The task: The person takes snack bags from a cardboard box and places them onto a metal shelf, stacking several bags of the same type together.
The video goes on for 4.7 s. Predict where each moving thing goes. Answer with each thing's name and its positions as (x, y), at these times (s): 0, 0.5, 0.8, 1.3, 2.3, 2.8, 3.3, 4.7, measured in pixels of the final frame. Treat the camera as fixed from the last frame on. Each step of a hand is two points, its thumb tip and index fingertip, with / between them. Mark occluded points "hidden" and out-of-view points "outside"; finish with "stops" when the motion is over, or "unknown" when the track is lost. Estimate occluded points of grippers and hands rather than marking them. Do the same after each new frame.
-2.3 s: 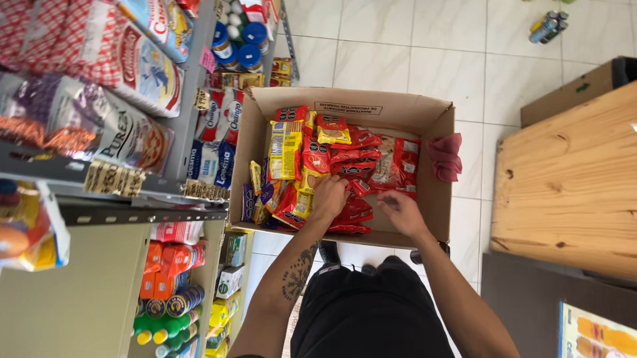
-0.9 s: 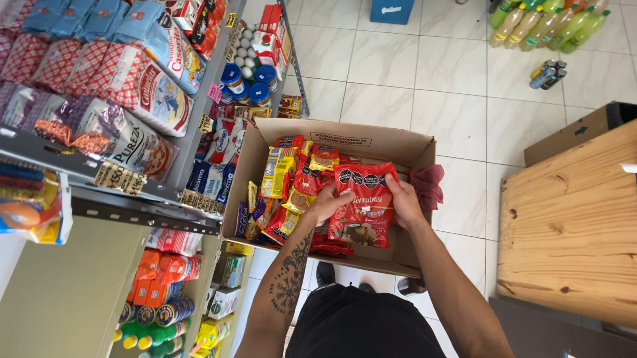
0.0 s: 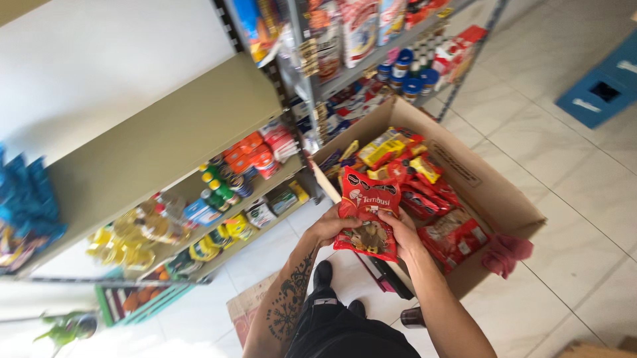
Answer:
red Terrabusi cookie bag: (367, 214) (289, 221) (224, 222) (120, 190) (99, 168) (86, 168) (90, 165) (90, 165)
left hand: (369, 223)/(362, 207) (282, 235)/(277, 216) (208, 238)/(194, 213) (110, 253)/(90, 234) (131, 213)/(105, 189) (141, 220)/(122, 197) (174, 227)/(169, 211) (420, 216)/(428, 200)
right hand: (374, 213)/(380, 204) (287, 221)/(289, 201) (205, 231)/(209, 206) (80, 206)/(94, 175) (102, 187)/(91, 171) (106, 188)/(78, 174) (173, 203)/(158, 199) (436, 272)/(432, 264)

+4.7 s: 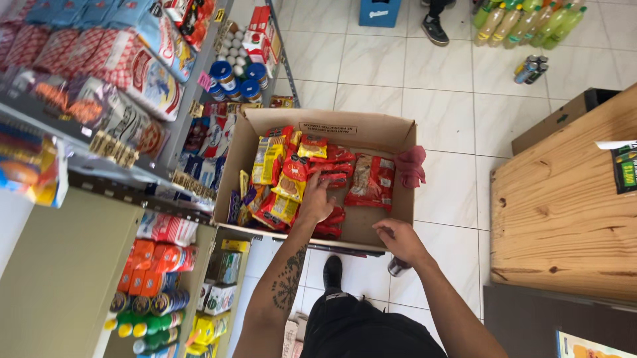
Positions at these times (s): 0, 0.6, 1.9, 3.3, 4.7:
red Terrabusi cookie bag: (334, 178) (339, 175) (353, 189) outside outside
left hand: (336, 199)/(331, 181) (336, 178)/(334, 182) (338, 204)/(329, 193) outside outside
right hand: (380, 231)/(373, 227) (381, 209)/(373, 202) (356, 204)/(361, 186) outside outside

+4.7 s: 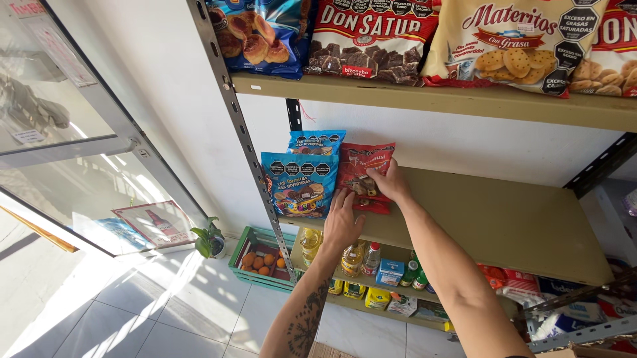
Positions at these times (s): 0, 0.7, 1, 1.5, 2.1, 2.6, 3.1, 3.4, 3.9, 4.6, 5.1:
red Terrabusi cookie bag: (364, 174) (357, 176) (346, 183) stops
left hand: (364, 217)/(354, 193) (356, 236)/(348, 205) (358, 267)/(357, 249) outside outside outside outside outside outside outside outside
right hand: (364, 170)/(381, 160) (378, 186)/(378, 179) (390, 212)/(389, 207) outside outside outside outside outside outside outside outside

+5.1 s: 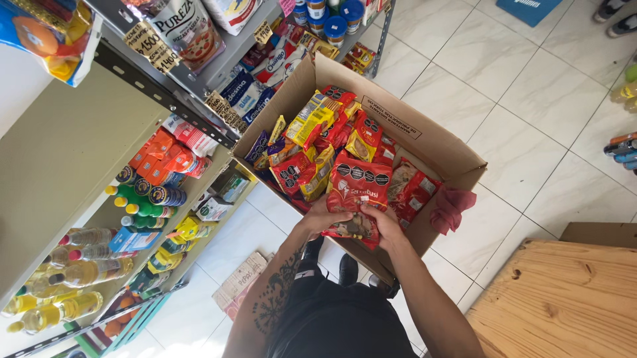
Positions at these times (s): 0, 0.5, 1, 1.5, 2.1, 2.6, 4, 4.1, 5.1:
red Terrabusi cookie bag: (356, 200) (337, 203) (256, 230) (131, 277) outside outside outside outside outside
left hand: (357, 212)/(341, 192) (335, 213)/(330, 200) (248, 246)/(248, 229) (131, 297)/(130, 275) outside outside outside outside (280, 234)/(282, 228)
right hand: (356, 205)/(362, 200) (343, 199)/(346, 196) (258, 220)/(254, 207) (127, 264)/(125, 251) outside outside outside outside (335, 242)/(337, 236)

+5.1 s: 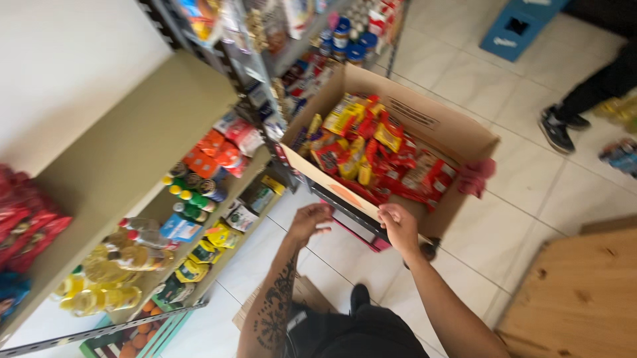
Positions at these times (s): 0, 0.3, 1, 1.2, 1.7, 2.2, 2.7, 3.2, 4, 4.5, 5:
red Terrabusi cookie bag: hidden (363, 192) (366, 185) (369, 179) (386, 154) (405, 160) (394, 173) (386, 174) (384, 186) (386, 183) (375, 193)
left hand: (330, 207)/(328, 206) (360, 198)/(356, 191) (355, 187)/(355, 187) (369, 167)/(368, 174) (392, 130)/(395, 133) (399, 165)/(396, 161) (394, 155)/(375, 158) (384, 172)/(379, 173) (372, 187)/(381, 176) (377, 184)/(382, 176) (372, 193)/(366, 177)
right hand: (381, 210)/(381, 206) (400, 217)/(400, 212) (365, 193)/(372, 193) (370, 189)/(377, 188) (387, 169)/(400, 149) (413, 158)/(417, 157) (397, 172)/(400, 177) (393, 176)/(395, 180) (398, 170)/(394, 185) (399, 160)/(402, 173) (378, 169)/(383, 173)

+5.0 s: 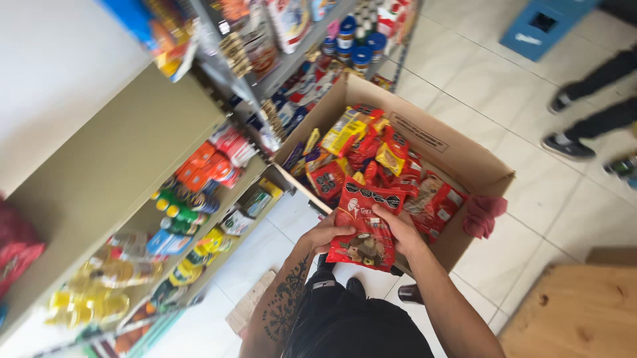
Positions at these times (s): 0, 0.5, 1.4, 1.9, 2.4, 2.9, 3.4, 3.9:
red Terrabusi cookie bag: (365, 226) (303, 255) (16, 246) outside outside outside outside outside
left hand: (360, 230)/(357, 207) (297, 283)/(282, 254) outside outside outside outside (123, 233)/(116, 215) (315, 236)/(323, 226)
right hand: (368, 207)/(374, 208) (298, 249)/(296, 242) outside outside outside outside (106, 218)/(115, 193) (367, 220)/(365, 216)

